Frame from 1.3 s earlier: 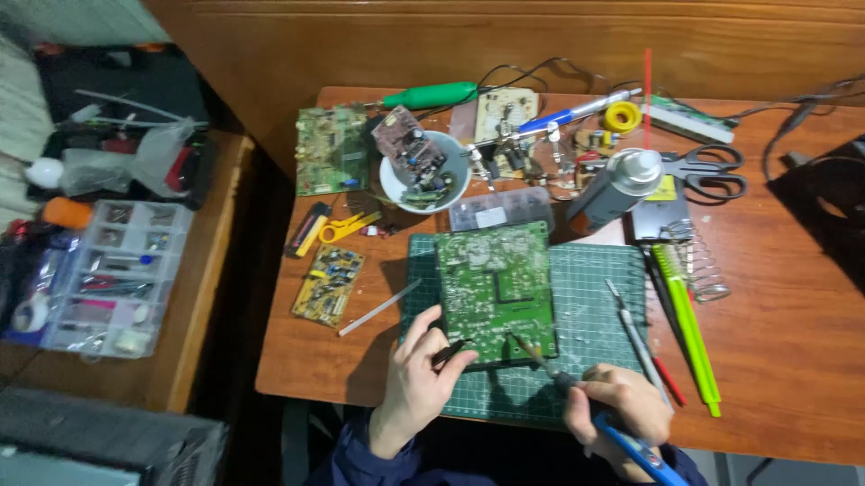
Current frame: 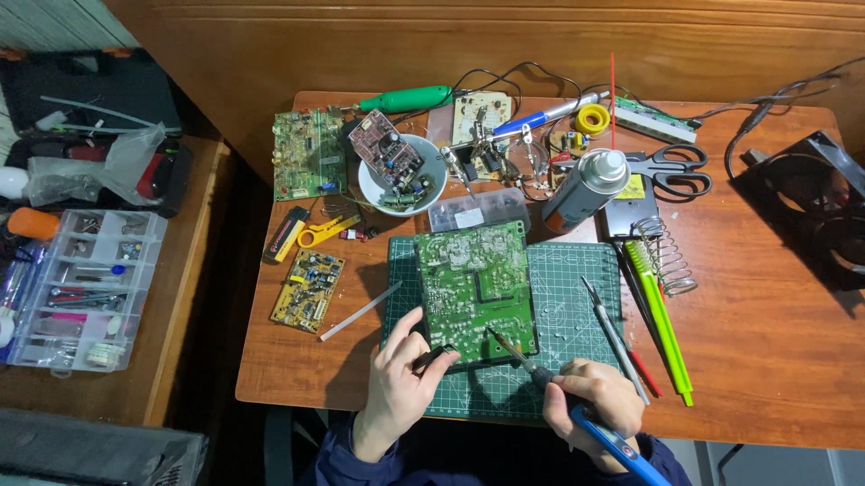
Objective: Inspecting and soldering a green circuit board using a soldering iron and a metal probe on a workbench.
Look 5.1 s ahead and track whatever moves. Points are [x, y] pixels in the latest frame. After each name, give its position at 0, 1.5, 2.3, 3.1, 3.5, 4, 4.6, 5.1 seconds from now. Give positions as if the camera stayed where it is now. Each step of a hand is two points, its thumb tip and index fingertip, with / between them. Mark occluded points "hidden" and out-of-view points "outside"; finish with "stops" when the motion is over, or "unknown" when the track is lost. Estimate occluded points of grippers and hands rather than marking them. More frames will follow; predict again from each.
blue-handled soldering iron: [578, 413] [573, 411] [575, 409] [588, 414] [641, 423] [647, 425] [614, 422] [573, 410]
right hand: [548, 380]/[555, 390] [554, 383]/[558, 398] [553, 383]/[561, 398] [568, 386]/[570, 398] [631, 404]/[629, 419] [629, 403]/[634, 421] [608, 403]/[608, 415] [555, 385]/[558, 395]

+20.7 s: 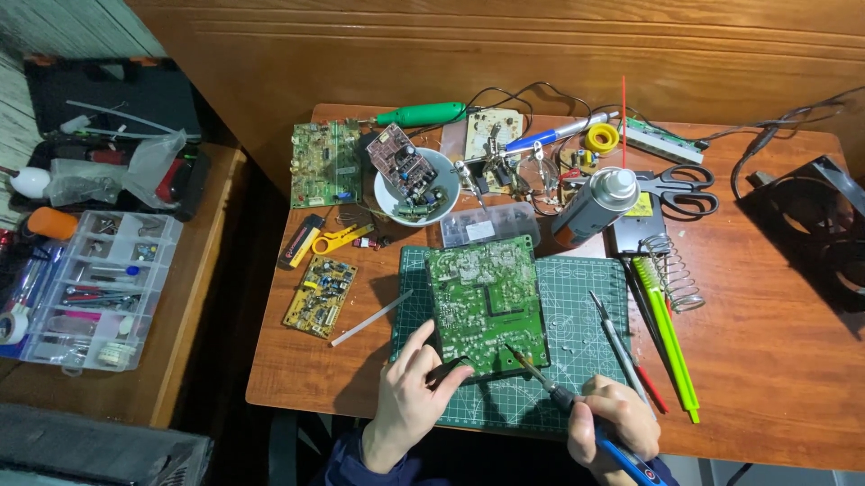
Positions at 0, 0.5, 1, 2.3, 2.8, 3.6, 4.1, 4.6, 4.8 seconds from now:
blue-handled soldering iron: [591, 424] [588, 421] [594, 420] [593, 422] [603, 425] [663, 445] [667, 446] [621, 427] [606, 425]
black tweezers: [446, 370] [448, 372] [446, 367] [444, 363] [434, 355] [428, 343] [430, 344] stops
left hand: [465, 371]/[429, 379] [468, 371]/[430, 379] [466, 370]/[430, 377] [468, 369]/[435, 371] [465, 370]/[429, 372] [462, 354]/[424, 365] [464, 354]/[424, 366] [472, 373]/[430, 371] [466, 371]/[437, 344]
right hand: [580, 400]/[577, 411] [575, 395]/[575, 409] [581, 393]/[583, 408] [574, 391]/[578, 413] [590, 396]/[590, 414] [646, 412]/[639, 423] [651, 409]/[650, 435] [597, 392]/[595, 402] [594, 402]/[592, 409]

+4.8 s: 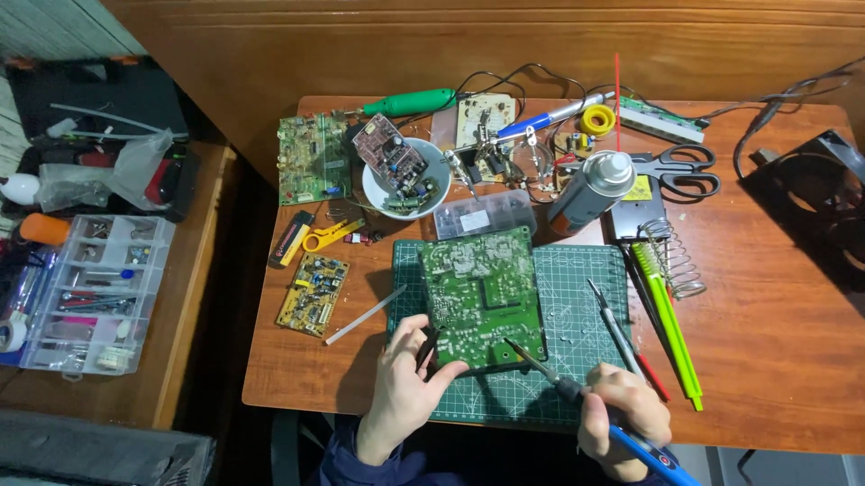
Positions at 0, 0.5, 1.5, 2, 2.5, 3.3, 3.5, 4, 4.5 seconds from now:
blue-handled soldering iron: [604, 418] [587, 413] [578, 412] [578, 415] [572, 422] [563, 422] [565, 422] [568, 422] [580, 419]
left hand: [463, 366]/[432, 339] [451, 359]/[424, 367] [452, 360]/[425, 361] [451, 361]/[426, 360] [454, 364]/[424, 370] [454, 365]/[429, 359] [455, 366]/[430, 353] [455, 366]/[428, 359] [454, 364]/[424, 367]
right hand: [591, 396]/[589, 402] [573, 395]/[571, 399] [558, 394]/[558, 400] [560, 397]/[558, 401] [554, 403]/[556, 403] [547, 405]/[549, 410] [550, 405]/[553, 409] [554, 405]/[556, 409] [565, 399]/[566, 408]

